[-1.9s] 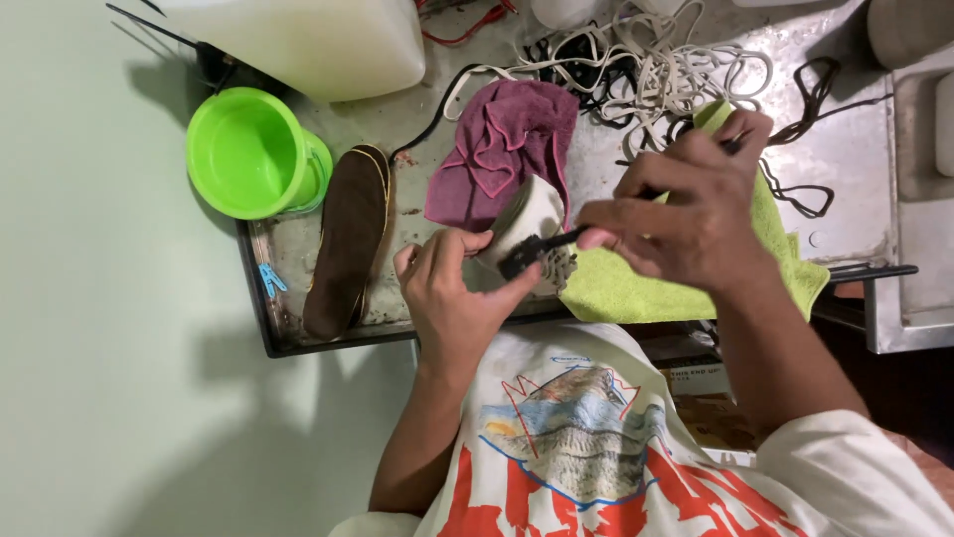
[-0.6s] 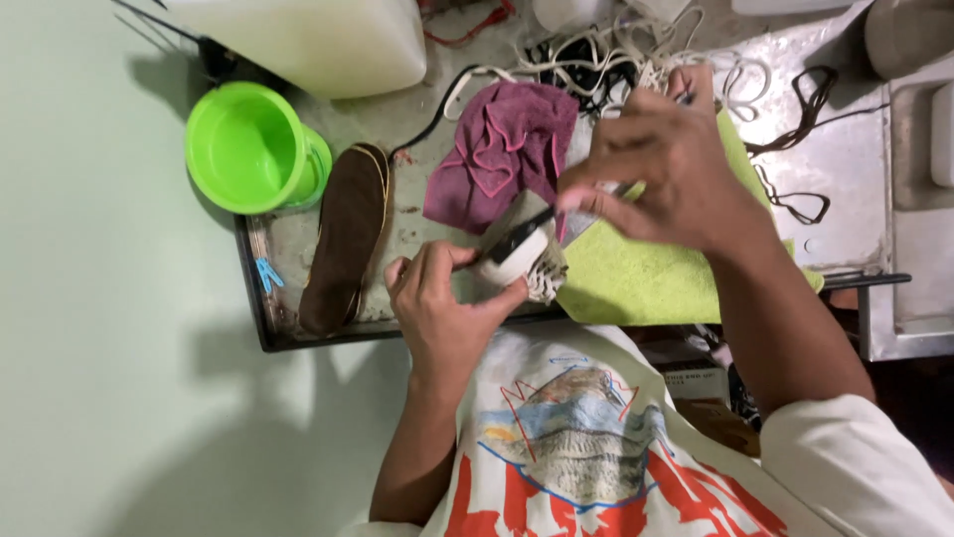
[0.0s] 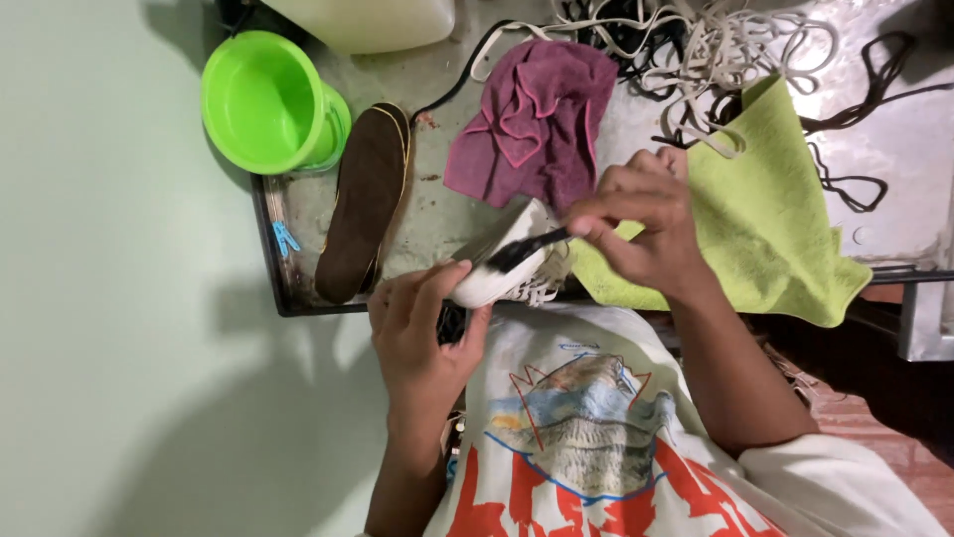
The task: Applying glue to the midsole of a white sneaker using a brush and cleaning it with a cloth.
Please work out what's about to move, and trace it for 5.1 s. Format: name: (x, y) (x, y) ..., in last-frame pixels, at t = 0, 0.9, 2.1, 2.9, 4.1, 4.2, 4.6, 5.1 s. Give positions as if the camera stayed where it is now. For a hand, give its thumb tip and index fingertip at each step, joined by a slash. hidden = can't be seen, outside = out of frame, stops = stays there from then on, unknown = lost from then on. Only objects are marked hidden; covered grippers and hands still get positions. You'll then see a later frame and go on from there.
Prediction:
white sneaker: (511, 261) (510, 258) (507, 257) (501, 266) (493, 265) (492, 265) (493, 266) (500, 267)
black brush: (563, 233) (577, 234) (563, 230) (564, 213) (531, 249) (564, 220) (561, 214) (523, 250)
left hand: (481, 289)/(466, 264) (474, 298)/(462, 268) (456, 291)/(446, 267) (448, 298)/(440, 277) (442, 295)/(436, 276) (442, 293)/(432, 273) (443, 295)/(433, 276) (450, 290)/(446, 269)
right hand: (564, 220)/(566, 226) (578, 221)/(582, 224) (564, 222)/(570, 226) (565, 200)/(573, 209) (530, 242)/(541, 247) (568, 211)/(572, 219) (559, 205)/(561, 216) (521, 237)/(535, 243)

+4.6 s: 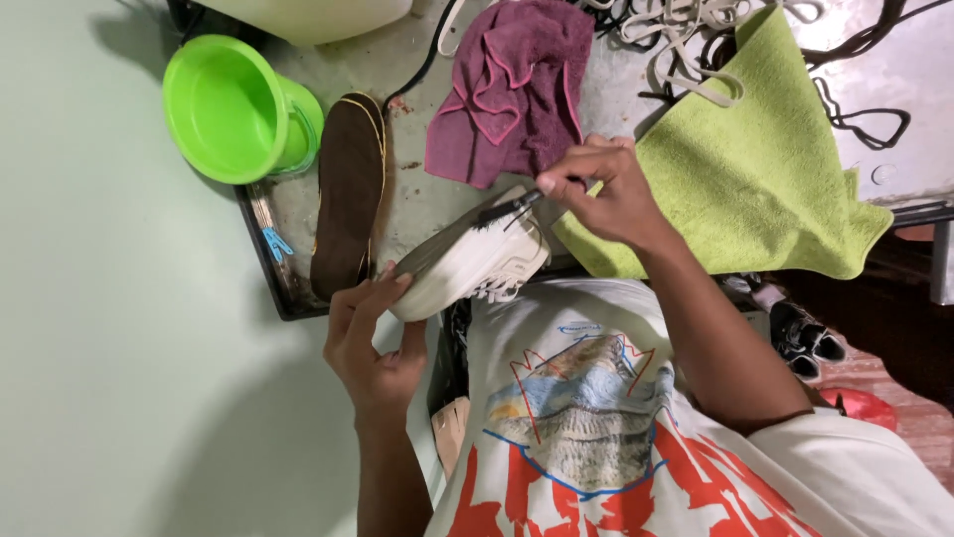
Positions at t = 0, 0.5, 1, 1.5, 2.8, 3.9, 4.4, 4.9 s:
white sneaker: (470, 260) (474, 261) (469, 255) (461, 262) (437, 268) (438, 262) (435, 258) (447, 263)
black brush: (538, 194) (497, 240) (492, 248) (540, 231) (537, 250) (508, 251) (464, 274) (526, 213)
left hand: (421, 294)/(405, 278) (427, 290)/(415, 270) (426, 286)/(416, 269) (407, 287)/(401, 272) (362, 309)/(337, 299) (369, 307)/(339, 293) (370, 304)/(344, 297) (377, 310)/(351, 302)
right hand: (536, 185)/(539, 196) (493, 226)/(510, 230) (497, 239)/(504, 241) (543, 226)/(543, 230) (543, 244)/(543, 254) (505, 242)/(513, 255) (464, 264)/(476, 274) (530, 208)/(534, 215)

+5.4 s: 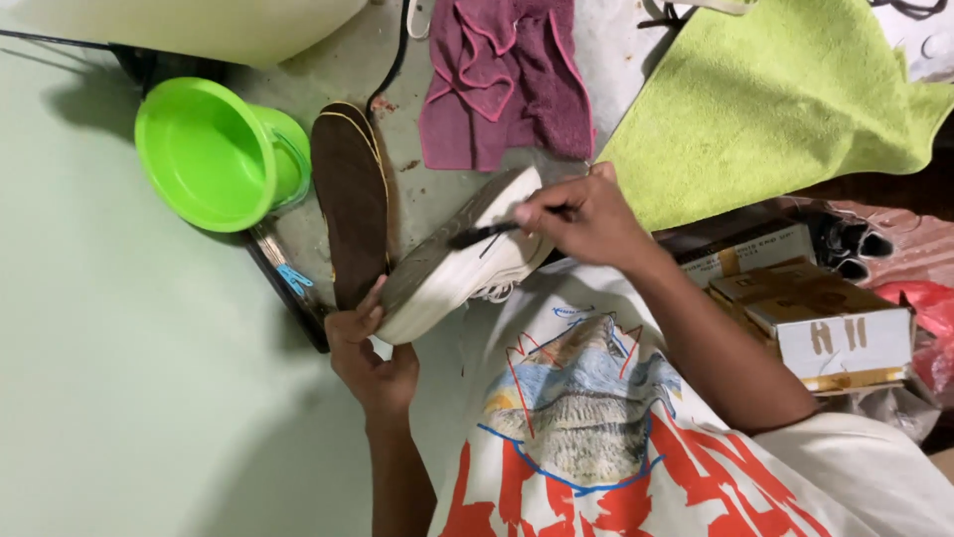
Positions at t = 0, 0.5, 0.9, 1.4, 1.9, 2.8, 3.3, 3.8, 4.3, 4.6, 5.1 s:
black brush: (514, 224) (590, 162) (574, 155) (558, 154) (523, 175) (569, 170) (551, 185) (572, 173) (546, 189) (532, 200) (538, 212)
left hand: (401, 314)/(381, 315) (391, 304)/(372, 306) (384, 297)/(362, 298) (375, 293)/(359, 298) (382, 291)/(364, 297) (390, 304)/(370, 306) (395, 310)/(383, 312) (398, 308)/(387, 314) (394, 311)/(388, 314) (398, 308)/(390, 309) (421, 305)/(411, 307)
right hand: (509, 214)/(516, 227) (594, 157)/(602, 169) (550, 153)/(580, 178) (536, 167)/(575, 175) (493, 192)/(538, 195) (534, 183)/(561, 199) (526, 189)/(559, 204) (538, 172)/(558, 197) (522, 196)/(550, 210) (514, 208)/(536, 219) (508, 216)/(537, 225)

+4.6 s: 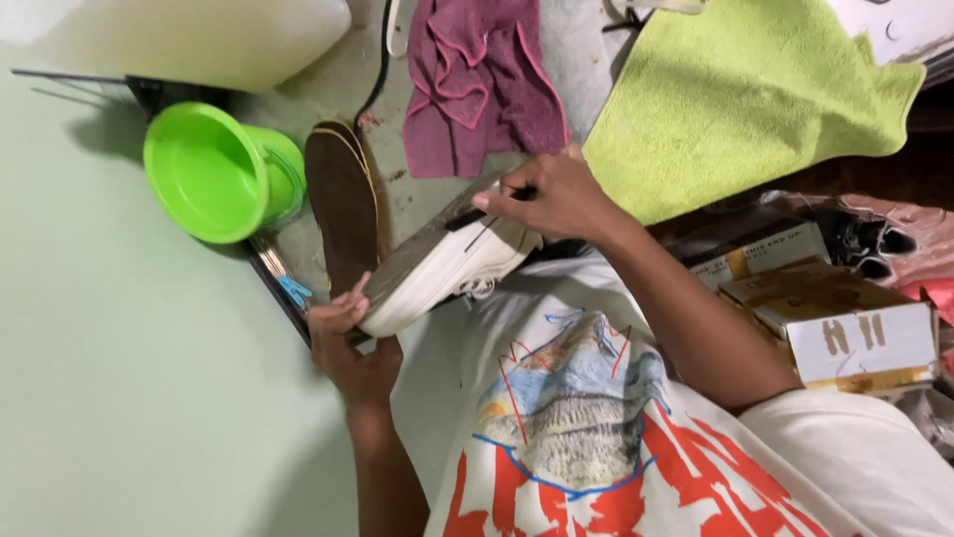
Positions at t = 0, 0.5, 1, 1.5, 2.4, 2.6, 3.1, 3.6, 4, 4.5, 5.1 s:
white sneaker: (450, 264) (446, 257) (440, 252) (449, 253) (451, 242) (463, 241) (457, 240) (460, 246) (459, 243) (454, 250) (440, 253)
black brush: (505, 200) (500, 207) (472, 258) (519, 196) (497, 230) (540, 182) (489, 244) (527, 219) (544, 203) (579, 192) (527, 208)
left hand: (375, 306)/(366, 306) (398, 303)/(385, 303) (396, 295)/(397, 299) (398, 298)/(398, 301) (412, 293)/(392, 291) (414, 294)/(393, 289) (414, 298)/(389, 292) (409, 307)/(379, 308) (402, 300)/(371, 304) (386, 304)/(358, 306) (370, 308)/(346, 305)
right hand: (488, 208)/(512, 219) (470, 211)/(501, 219) (434, 277)/(474, 274) (487, 202)/(524, 211) (453, 238)/(486, 249) (508, 187)/(532, 197) (445, 250)/(478, 262) (491, 218)/(509, 234) (507, 206)/(525, 216) (551, 187)/(569, 204) (489, 204)/(503, 215)

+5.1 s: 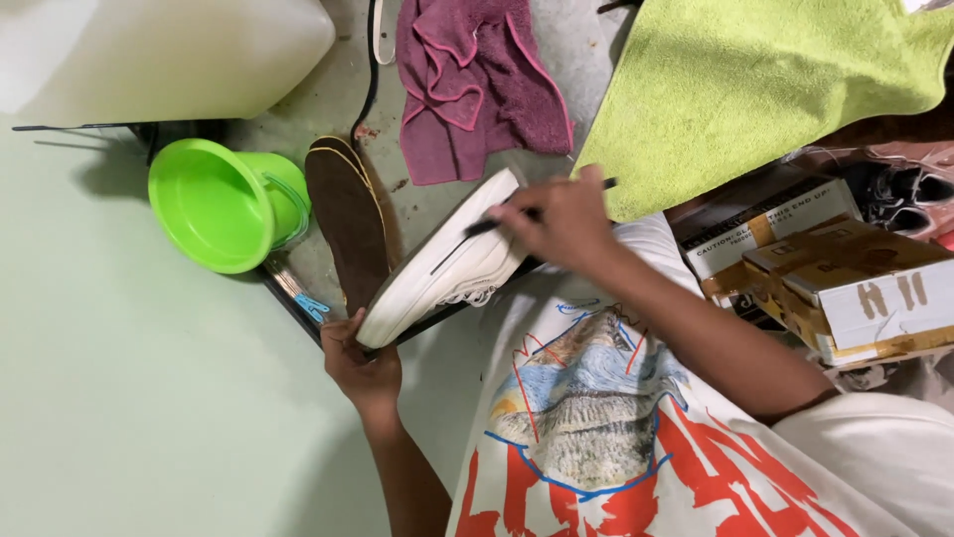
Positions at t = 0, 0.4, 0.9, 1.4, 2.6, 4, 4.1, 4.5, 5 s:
white sneaker: (447, 261) (452, 258) (447, 264) (467, 251) (535, 160) (570, 194) (570, 199) (547, 224) (516, 254)
black brush: (531, 212) (545, 191) (534, 194) (600, 174) outside (685, 105) (661, 194) (642, 156) (584, 223)
left hand: (384, 323)/(359, 323) (382, 319)/(363, 318) (381, 324)/(367, 325) (395, 315)/(395, 303) (498, 205)/(454, 159) (588, 210)/(548, 183) (581, 218)/(537, 188) (550, 246)/(510, 228) (506, 297)/(483, 282)
right hand: (491, 212)/(506, 220) (517, 184)/(527, 194) (500, 189)/(518, 215) (549, 187)/(561, 191) outside (674, 81)/(700, 63) (626, 155)/(642, 139) (628, 117)/(644, 103) (566, 171)/(581, 172)

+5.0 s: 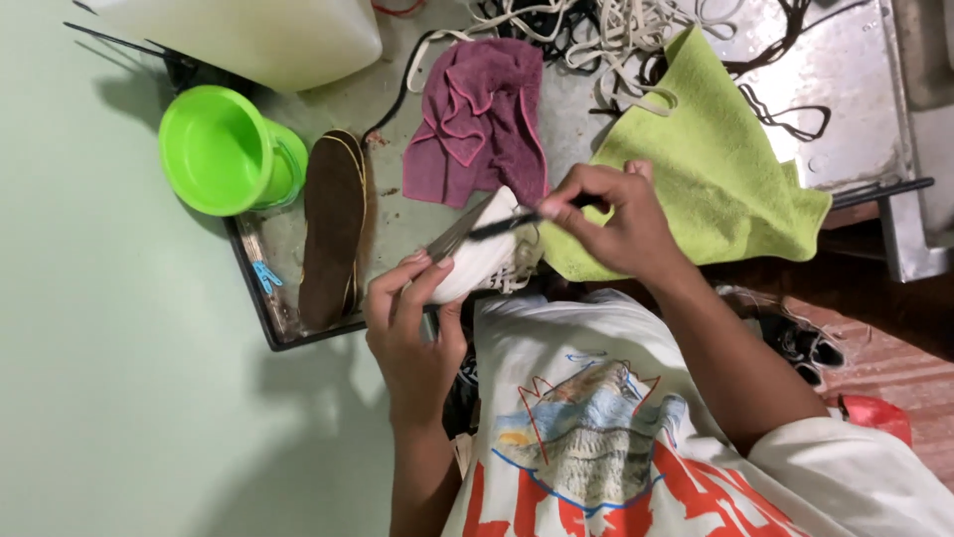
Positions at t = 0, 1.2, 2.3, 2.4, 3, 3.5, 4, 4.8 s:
white sneaker: (481, 251) (456, 258) (449, 263) (448, 262) (451, 261) (445, 258) (442, 260) (438, 262)
black brush: (540, 215) (485, 217) (529, 208) (526, 217) (623, 230) stops
purple cloth: (477, 125) (477, 125) (477, 125) (477, 125) (474, 125) (477, 114) (452, 217) (509, 208)
left hand: (462, 285)/(448, 264) (415, 310)/(395, 305) (380, 315)/(360, 314) (380, 315)/(361, 312) (428, 290)/(367, 269) (423, 270)/(373, 242) (463, 241)/(344, 202) (400, 294)/(366, 288)
right hand: (538, 204)/(549, 209) (486, 268)/(491, 269) (524, 245)/(523, 247) (519, 259)/(520, 258) (505, 167)/(502, 127) (509, 75)/(504, 79) (441, 252)/(429, 229) (524, 225)/(525, 211)

